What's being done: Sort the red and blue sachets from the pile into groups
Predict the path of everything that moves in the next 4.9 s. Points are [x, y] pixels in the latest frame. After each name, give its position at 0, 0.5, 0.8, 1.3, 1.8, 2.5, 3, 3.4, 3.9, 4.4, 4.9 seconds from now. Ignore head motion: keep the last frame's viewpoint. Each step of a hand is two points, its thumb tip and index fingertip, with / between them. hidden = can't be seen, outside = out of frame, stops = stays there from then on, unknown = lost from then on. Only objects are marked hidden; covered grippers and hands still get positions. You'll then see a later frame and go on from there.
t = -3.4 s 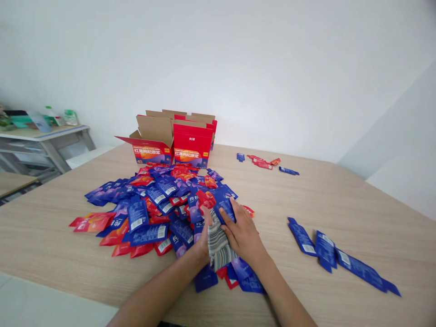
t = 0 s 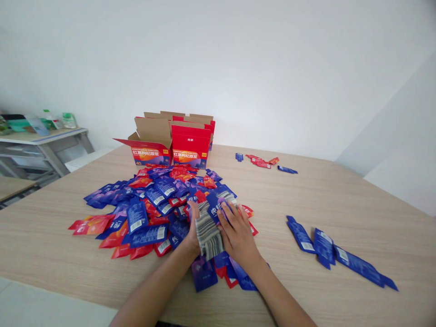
striped grey cloth: [211, 229] [180, 200] [181, 200] [215, 222] [209, 216] [215, 233] [211, 231] [209, 221] [216, 223] [213, 224] [214, 232]
blue sachet: [216, 208] [209, 212] [211, 214] [238, 226] [269, 241] stops
blue sachet: [300, 234] [300, 234] [300, 234] [303, 237] [268, 213] [222, 208] [221, 212] [216, 214] [209, 215] [221, 224] [226, 216]
left hand: [193, 198]/[226, 197] [153, 193]/[177, 181] [155, 190]/[176, 178] [192, 197]/[220, 199] [185, 196]/[213, 197] [200, 201]/[227, 203] [195, 201]/[223, 202] [189, 199]/[221, 200] [192, 202]/[221, 201] [193, 201]/[223, 204] [200, 201]/[230, 203]
right hand: [222, 226]/[215, 211] [218, 228]/[213, 212] [219, 225]/[214, 208] [277, 218]/[287, 213] [266, 217]/[270, 216] [226, 219]/[224, 206] [225, 227]/[216, 212] [222, 232]/[213, 215] [215, 239]/[213, 216] [227, 234]/[219, 221] [226, 224]/[222, 208]

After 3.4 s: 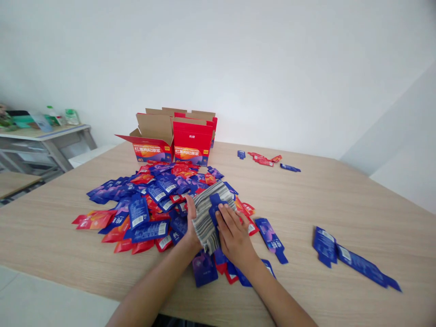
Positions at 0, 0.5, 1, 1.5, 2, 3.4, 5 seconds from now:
striped grey cloth: [210, 218] [217, 220] [214, 221] [215, 229] [205, 214] [189, 200] [224, 228]
blue sachet: [217, 211] [210, 212] [221, 222] [226, 213] [213, 213] [227, 201] [254, 229]
blue sachet: [325, 246] [325, 246] [325, 246] [325, 246] [325, 246] [325, 246] [260, 199]
left hand: [190, 196]/[223, 197] [193, 199]/[222, 198] [194, 198]/[225, 201] [201, 198]/[231, 201] [183, 197]/[216, 192] [155, 194]/[187, 179] [203, 198]/[233, 205]
right hand: [222, 229]/[214, 212] [215, 235]/[214, 213] [228, 231]/[219, 218] [227, 222]/[223, 206] [214, 237]/[211, 214] [219, 231]/[222, 204] [268, 201]/[261, 197]

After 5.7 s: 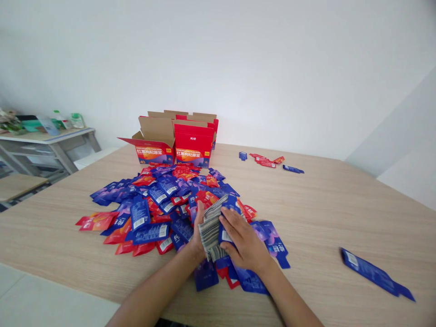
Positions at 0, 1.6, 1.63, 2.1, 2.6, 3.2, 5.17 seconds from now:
striped grey cloth: [213, 232] [232, 225] [232, 225] [211, 211] [218, 241] [204, 212] [203, 209]
blue sachet: [228, 223] [215, 229] [215, 230] [211, 226] [222, 225] [214, 220] [246, 236]
left hand: [202, 202]/[227, 210] [208, 210]/[226, 220] [208, 210]/[226, 220] [186, 198]/[219, 198] [206, 204]/[234, 204] [182, 196]/[217, 195] [179, 190]/[205, 189]
right hand: [221, 243]/[218, 218] [210, 262]/[212, 228] [208, 265]/[212, 228] [222, 248]/[213, 233] [235, 232]/[223, 219] [219, 238]/[213, 219] unknown

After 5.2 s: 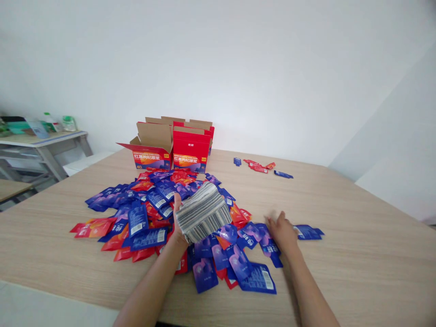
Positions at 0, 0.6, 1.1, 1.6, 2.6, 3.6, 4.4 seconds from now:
striped grey cloth: [203, 213] [227, 237] [224, 242] [225, 242] hidden [227, 238] [218, 237]
blue sachet: hidden [258, 211] [224, 221] [218, 225] [221, 224] [230, 227] [233, 217]
left hand: [180, 195]/[205, 193] [206, 205]/[233, 215] [209, 211]/[233, 222] [216, 218]/[232, 232] unknown

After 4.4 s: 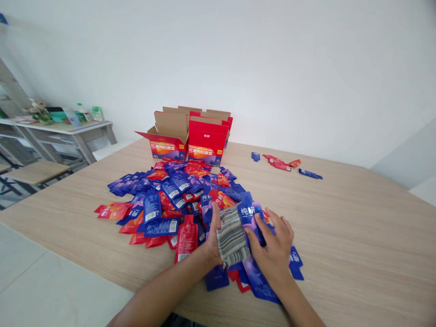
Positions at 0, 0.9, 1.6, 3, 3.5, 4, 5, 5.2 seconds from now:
striped grey cloth: [232, 236] [227, 223] [240, 235] [152, 278] [143, 281] outside [370, 313] [407, 311]
blue sachet: [251, 218] [243, 224] [241, 233] [300, 209] [299, 240] [308, 252] stops
left hand: [217, 202]/[254, 213] [203, 197]/[243, 204] [219, 205]/[262, 219] [148, 238]/[158, 247] [144, 237]/[152, 249] [158, 267]/[169, 280] outside outside
right hand: [250, 228]/[253, 214] [226, 255]/[234, 226] [243, 278]/[240, 233] [304, 226]/[299, 210] [312, 254]/[308, 243] outside/[162, 295] unknown

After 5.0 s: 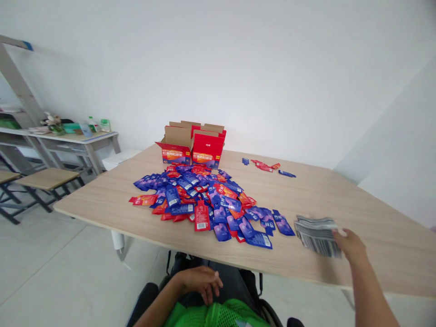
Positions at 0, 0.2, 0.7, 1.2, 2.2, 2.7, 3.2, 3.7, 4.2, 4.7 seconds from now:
striped grey cloth: [305, 234] [323, 233] stops
blue sachet: [266, 221] [266, 221] [266, 221] [266, 221] [271, 219] [284, 220] [283, 219] [283, 217] [281, 217] [287, 216]
blue sachet: [283, 223] [283, 223] [283, 223] [283, 223] [279, 225] [291, 217] [292, 221] [287, 218] [288, 216] [295, 219]
blue sachet: [246, 228] [246, 228] [246, 228] [246, 228] [246, 228] [246, 228] [246, 228] [246, 228] [246, 228] [257, 228]
left hand: [218, 270]/[221, 290] [221, 267]/[218, 284] [222, 298]/[228, 271] [210, 235]/[208, 223] [217, 241]/[222, 225] stops

